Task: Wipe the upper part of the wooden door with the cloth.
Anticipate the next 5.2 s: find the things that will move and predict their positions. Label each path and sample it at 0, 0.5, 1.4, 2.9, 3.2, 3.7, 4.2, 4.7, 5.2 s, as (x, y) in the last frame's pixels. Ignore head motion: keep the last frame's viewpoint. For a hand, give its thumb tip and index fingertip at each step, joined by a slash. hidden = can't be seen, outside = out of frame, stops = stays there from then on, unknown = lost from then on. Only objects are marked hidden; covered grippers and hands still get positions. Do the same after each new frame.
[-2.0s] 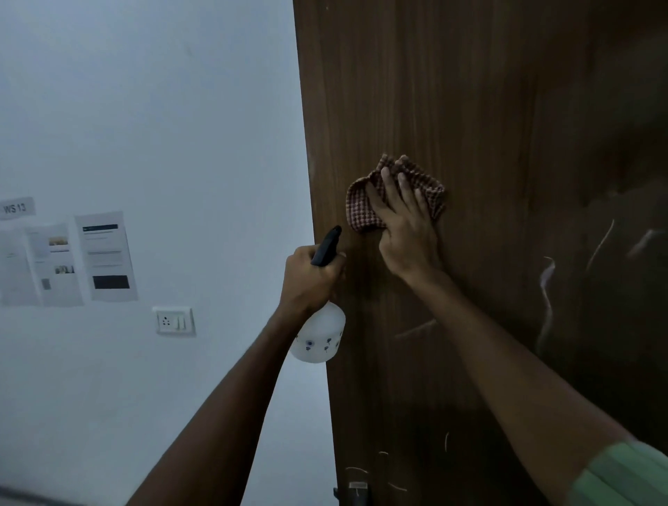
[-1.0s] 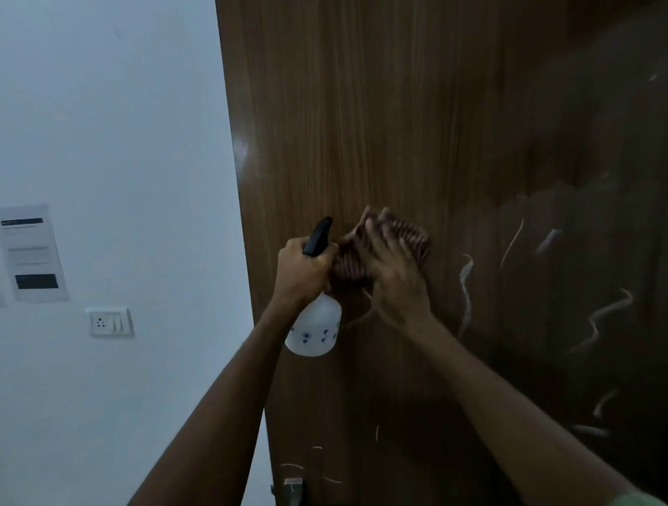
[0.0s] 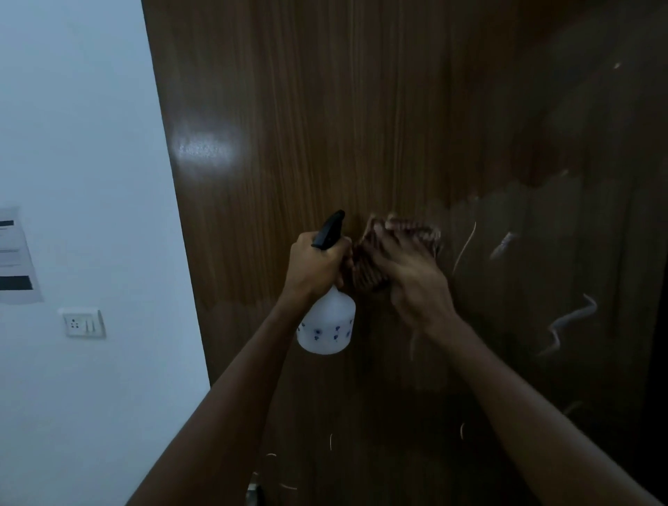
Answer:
red checkered cloth: (395, 250) (431, 217) (502, 220) (611, 119) (618, 132) (656, 182) outside (663, 224) (655, 269)
white spray bottle with black nozzle: (327, 303) (363, 302) (434, 301) (552, 301) (567, 290) (592, 285) (608, 299) (602, 332) (607, 407)
left hand: (344, 240)/(345, 251) (383, 244)/(383, 254) (450, 239)/(454, 248) (580, 241)/(579, 258) (609, 229)/(595, 243) (619, 217)/(616, 231) (632, 236)/(634, 248) (617, 267)/(621, 282) (612, 337)/(618, 354)
right hand: (395, 271)/(370, 235) (433, 239)/(408, 204) (498, 244)/(478, 210) (629, 152)/(588, 115) (636, 159)/(592, 130) (657, 208)/(630, 173) (663, 225)/(645, 187) (664, 251)/(640, 215) (658, 298)/(645, 255)

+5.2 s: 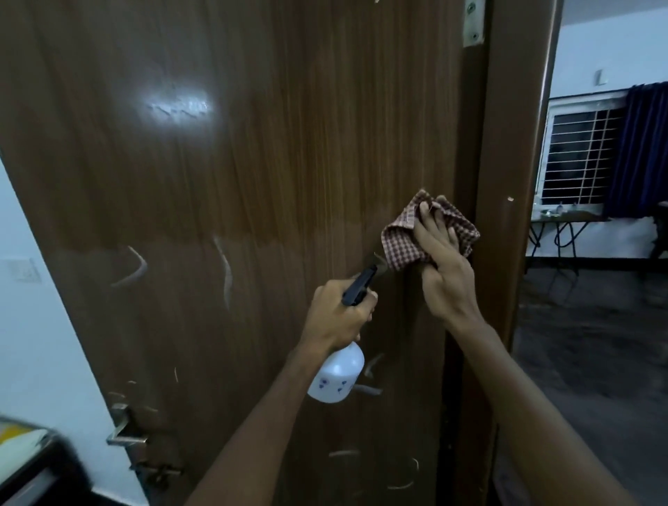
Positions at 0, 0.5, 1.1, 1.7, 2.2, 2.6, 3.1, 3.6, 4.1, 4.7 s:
red checkered cloth: (427, 228) (410, 253) (382, 272) (348, 222) (311, 218) (292, 231) (268, 227) (248, 249) (230, 281) (205, 272)
white spray bottle with black nozzle: (339, 355) (343, 356) (318, 331) (289, 328) (272, 323) (254, 323) (224, 328) (187, 334) (150, 345) (158, 347)
left hand: (370, 293)/(369, 309) (366, 294)/(362, 313) (337, 270)/(337, 288) (305, 266)/(306, 283) (288, 265)/(287, 281) (268, 265)/(267, 283) (238, 271)/(239, 285) (208, 277)/(204, 293) (173, 287)/(169, 306) (175, 295)/(170, 311)
right hand: (429, 258)/(416, 214) (400, 284)/(393, 245) (372, 305)/(359, 266) (340, 250)/(330, 208) (296, 245)/(291, 207) (278, 259)/(271, 221) (255, 249)/(250, 214) (235, 275)/(225, 240) (229, 306)/(206, 271) (212, 281)/(195, 251)

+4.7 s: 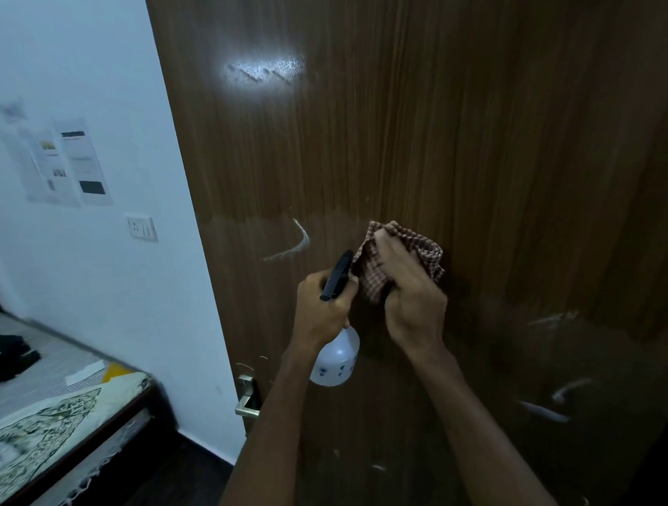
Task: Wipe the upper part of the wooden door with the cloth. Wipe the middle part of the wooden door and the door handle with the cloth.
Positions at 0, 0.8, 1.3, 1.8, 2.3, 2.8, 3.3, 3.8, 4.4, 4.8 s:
red checkered cloth: (397, 259) (407, 199) (354, 216) (319, 223) (292, 257) (283, 272) (271, 265) (244, 263) (227, 243) (212, 239)
white spray bottle with black nozzle: (335, 338) (313, 324) (287, 326) (256, 329) (241, 332) (210, 322) (194, 323) (187, 314) (164, 301) (166, 303)
left hand: (349, 280)/(347, 298) (333, 269)/(326, 288) (302, 270)/(298, 289) (275, 273)/(269, 290) (257, 277)/(255, 294) (227, 270)/(225, 283) (212, 271)/(211, 283) (191, 262)/(196, 275) (174, 252)/(174, 263) (176, 256)/(178, 268)
right hand: (403, 271)/(387, 233) (398, 216)/(409, 179) (345, 231)/(343, 194) (297, 240)/(302, 201) (284, 278)/(268, 242) (284, 290)/(265, 256) (271, 284)/(254, 249) (232, 278)/(216, 256) (221, 255)/(222, 238) (204, 253)/(191, 230)

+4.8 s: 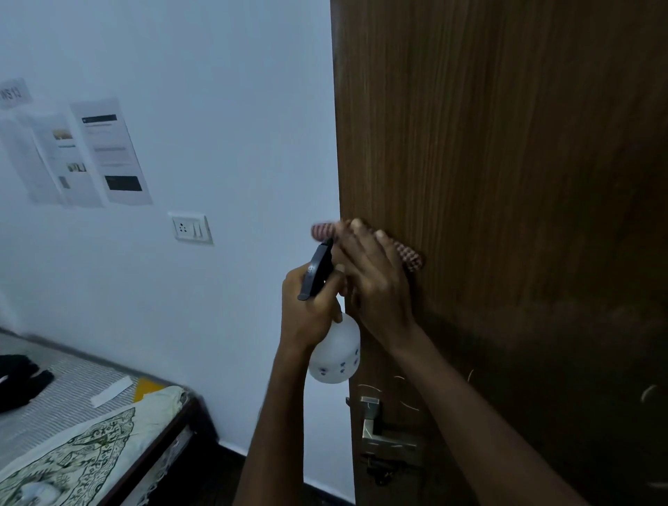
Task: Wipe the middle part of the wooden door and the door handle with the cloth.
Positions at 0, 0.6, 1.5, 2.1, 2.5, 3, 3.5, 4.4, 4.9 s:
red checkered cloth: (365, 243) (377, 285) (369, 252) (362, 301) (381, 292) (447, 280) (503, 292) (570, 281) (634, 278)
white spray bottle with black nozzle: (333, 330) (324, 350) (338, 410) (328, 402) (333, 412) (385, 416) (443, 416) (489, 389) (546, 403)
left hand: (336, 268)/(340, 283) (330, 285)/(334, 303) (357, 347)/(349, 374) (340, 349)/(343, 362) (346, 354)/(348, 369) (398, 356)/(402, 368) (454, 356)/(453, 363) (510, 333)/(509, 342) (564, 340)/(563, 350)
right hand: (351, 260)/(342, 233) (381, 302)/(365, 274) (388, 264)/(379, 235) (375, 307)/(365, 290) (401, 304)/(391, 280) (464, 295)/(463, 270) (521, 308)/(519, 286) (589, 299)/(603, 275) (661, 297)/(664, 269)

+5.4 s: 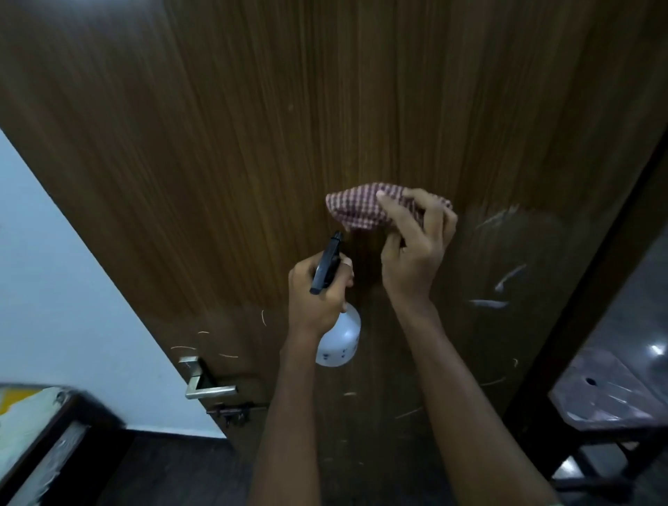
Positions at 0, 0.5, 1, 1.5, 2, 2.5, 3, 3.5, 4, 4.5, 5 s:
red checkered cloth: (379, 206) (414, 193) (433, 223) (473, 264) (504, 251) (554, 215) (606, 179) (618, 203) (618, 182) (582, 244) (550, 282)
white spray bottle with black nozzle: (337, 318) (359, 317) (399, 316) (440, 314) (465, 311) (503, 308) (526, 298) (578, 277) (591, 247) (563, 380) (555, 379)
left hand: (345, 259)/(349, 269) (364, 257)/(368, 269) (406, 257)/(407, 269) (445, 255)/(448, 268) (471, 250)/(473, 264) (517, 247)/(519, 263) (543, 240)/(549, 253) (600, 212)/(605, 227) (600, 177)/(599, 198) (570, 320)/(567, 337) (554, 324)/(555, 338)
right hand: (401, 213)/(392, 193) (431, 199)/(426, 176) (441, 233)/(441, 211) (463, 272)/(461, 252) (505, 259)/(497, 241) (559, 220)/(567, 203) (634, 185)/(625, 166) (583, 215)/(598, 201) (617, 195)/(626, 174) (600, 252)/(601, 227) (574, 294)/(568, 278)

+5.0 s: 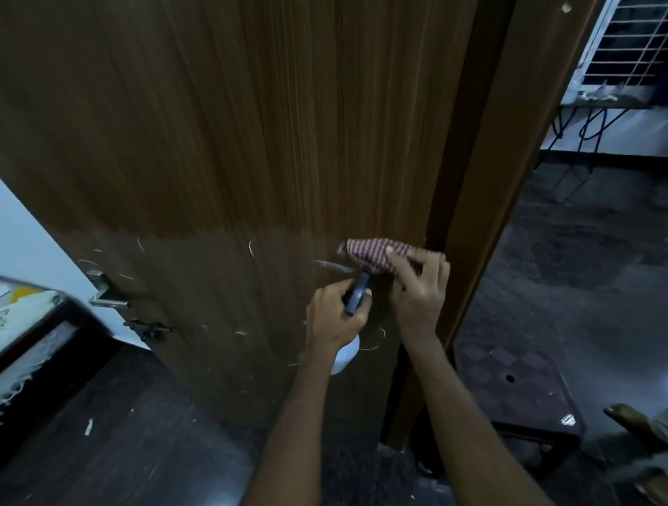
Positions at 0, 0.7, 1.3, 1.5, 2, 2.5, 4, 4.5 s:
red checkered cloth: (384, 255) (370, 255) (325, 258) (323, 265) (307, 261) (293, 232) (214, 218) (191, 234)
white spray bottle with black nozzle: (345, 339) (326, 335) (298, 332) (289, 325) (269, 319) (252, 316) (183, 327) (162, 332)
left hand: (367, 292)/(360, 304) (335, 283)/(332, 302) (304, 279)/(302, 298) (297, 276)/(294, 292) (282, 270)/(281, 283) (265, 269)/(263, 283) (201, 278)/(190, 296) (179, 280)/(171, 300)
right hand: (404, 270)/(400, 252) (386, 271)/(389, 251) (342, 272)/(339, 255) (336, 272)/(332, 257) (322, 272)/(318, 254) (308, 248)/(311, 225) (231, 230)/(228, 207) (208, 246)/(204, 226)

